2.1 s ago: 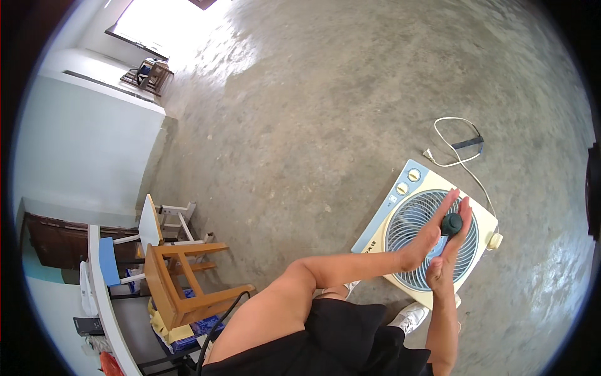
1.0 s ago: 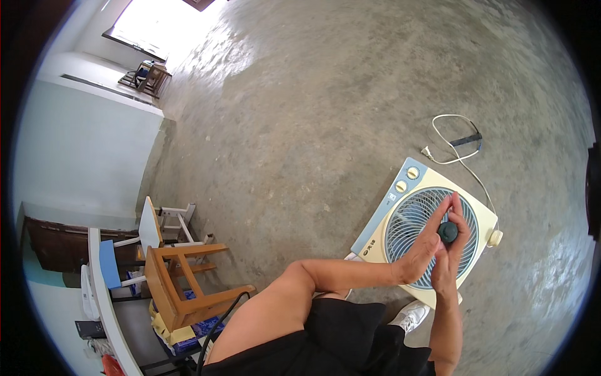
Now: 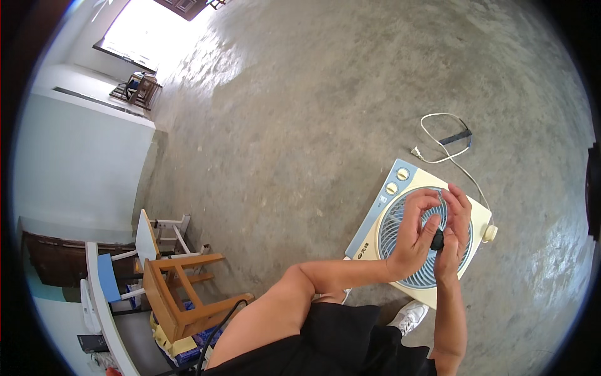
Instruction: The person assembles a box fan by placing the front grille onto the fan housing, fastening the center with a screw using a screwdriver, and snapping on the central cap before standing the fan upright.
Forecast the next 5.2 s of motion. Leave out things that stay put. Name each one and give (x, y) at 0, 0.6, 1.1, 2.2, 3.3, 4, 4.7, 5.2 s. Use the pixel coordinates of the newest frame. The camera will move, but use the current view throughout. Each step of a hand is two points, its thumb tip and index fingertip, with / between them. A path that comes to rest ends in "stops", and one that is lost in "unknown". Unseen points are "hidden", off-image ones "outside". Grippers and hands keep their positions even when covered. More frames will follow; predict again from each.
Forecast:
left hand: (436, 218)/(437, 200) (436, 217)/(445, 174) (426, 209)/(436, 209) (428, 205)/(447, 171) (398, 238)/(401, 225) (408, 263)/(415, 243) stops
right hand: (447, 229)/(444, 196) (442, 243)/(453, 202) (444, 244)/(442, 212) (448, 217)/(448, 185) (451, 248)/(444, 234) (444, 260)/(441, 246) (436, 252)/(436, 241) (439, 260)/(438, 252)

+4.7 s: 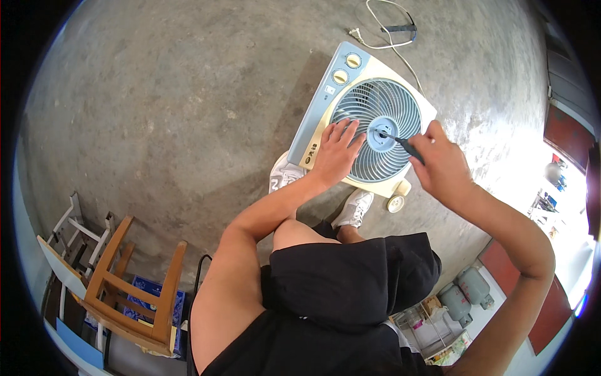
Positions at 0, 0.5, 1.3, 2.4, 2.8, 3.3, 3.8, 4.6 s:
green-handled screwdriver: (405, 144) (401, 145) (400, 145) (403, 142) (399, 142) (449, 195) (394, 207) (397, 192)
right hand: (416, 161)/(416, 150) (419, 168)/(418, 161) (422, 167)/(420, 158) (417, 163)/(410, 157) (412, 166)/(410, 163) (431, 200)/(436, 189) (381, 207)/(386, 209) (389, 197)/(393, 201)

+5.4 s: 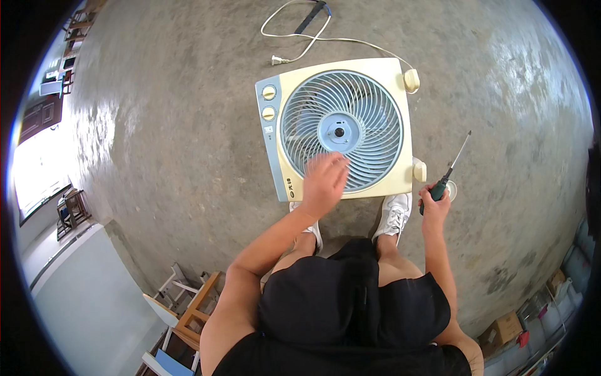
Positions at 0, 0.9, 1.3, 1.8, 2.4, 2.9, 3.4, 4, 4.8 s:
green-handled screwdriver: (446, 177) (434, 187) (451, 198) (435, 191) (422, 170) (409, 170) (385, 187) (382, 189) (390, 180)
small metal screw: hidden hidden hidden hidden (392, 186) (380, 186) (338, 126) (338, 126) (333, 129)
left hand: (347, 175)/(349, 164) (322, 144)/(320, 134) (322, 145)/(320, 134) (359, 169)/(361, 160) (387, 198)/(395, 186) (376, 183)/(375, 179) (327, 128)/(334, 129) stops
right hand: (423, 188)/(429, 187) (420, 196)/(427, 198) (434, 203)/(442, 206) (423, 199)/(432, 198) (397, 191)/(405, 184) (389, 190)/(395, 186) (389, 208)/(393, 184) (386, 210)/(389, 183) (405, 215)/(411, 189)

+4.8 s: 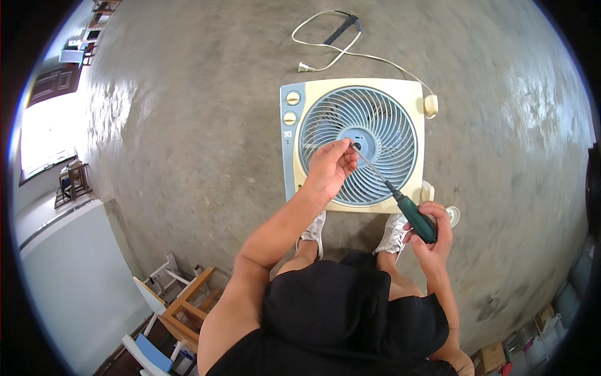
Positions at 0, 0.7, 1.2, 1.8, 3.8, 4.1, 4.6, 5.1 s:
green-handled screwdriver: (399, 197) (409, 195) (419, 190) (426, 171) (395, 164) (397, 147) (367, 125) (365, 117)
small metal screw: (350, 142) (373, 134) (378, 133) (369, 125) (361, 138) (361, 137) (360, 134) hidden
left hand: (344, 140)/(350, 143) (366, 133)/(374, 135) (373, 144)/(379, 145) (340, 150)/(340, 143) (350, 153)/(361, 138) (352, 149)/(360, 138) (360, 144)/(361, 136) (350, 141)/(354, 121)
right hand: (409, 233)/(418, 209) (418, 234)/(429, 224) (430, 227)/(440, 217) (445, 204)/(465, 189) (408, 185)/(420, 167) (404, 158)/(419, 138) (358, 136)/(367, 104) (343, 131)/(359, 103)

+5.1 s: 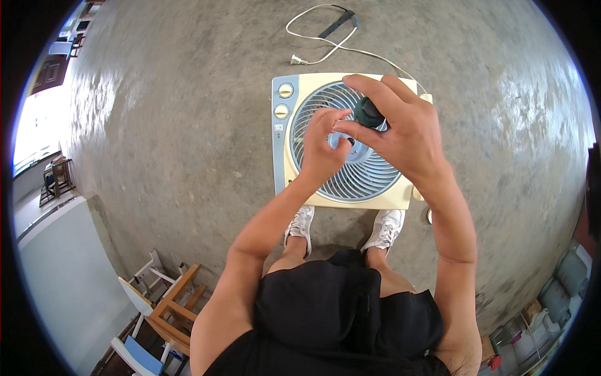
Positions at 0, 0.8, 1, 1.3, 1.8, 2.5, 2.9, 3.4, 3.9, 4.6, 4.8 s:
left hand: (344, 136)/(349, 117) (364, 128)/(351, 103) (367, 130)/(353, 106) (364, 129)/(352, 105) (366, 128)/(351, 103) (373, 128)/(360, 99) (379, 135)/(359, 103) (374, 127)/(361, 95) (371, 130)/(357, 92) (369, 129)/(352, 87) (376, 131)/(361, 89)
right hand: (343, 126)/(362, 99) (360, 131)/(360, 78) (357, 129)/(365, 73) (363, 131)/(364, 85) (347, 133)/(343, 81) (362, 129)/(368, 85) (359, 124)/(362, 76) (367, 120)/(370, 71) (364, 127)/(356, 80) (363, 135)/(358, 84) (368, 125)/(362, 93)

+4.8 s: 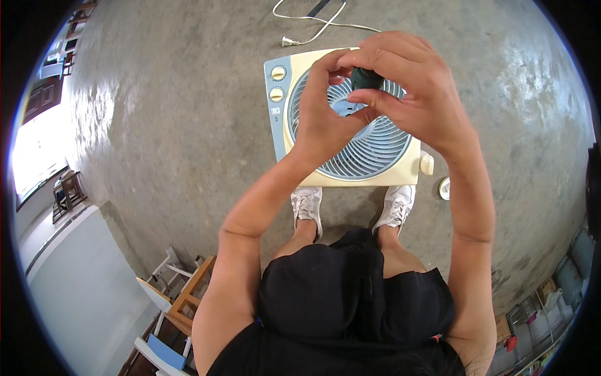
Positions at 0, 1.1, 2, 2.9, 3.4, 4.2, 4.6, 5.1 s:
green-handled screwdriver: (365, 79) (378, 79) (375, 81) (377, 113) (367, 110) (375, 102) (382, 104) (375, 105)
left hand: (373, 103)/(352, 60) (377, 113)/(360, 62) (367, 104)/(353, 71) (311, 136)/(287, 122) (313, 135)/(288, 122) (314, 136)/(289, 121) stops
right hand: (361, 95)/(348, 62) (345, 97)/(340, 86) (372, 79)/(371, 62) (406, 132)/(384, 115) (373, 125)/(384, 104) (384, 105)/(384, 92) (418, 112)/(389, 110) (386, 112)/(381, 101)

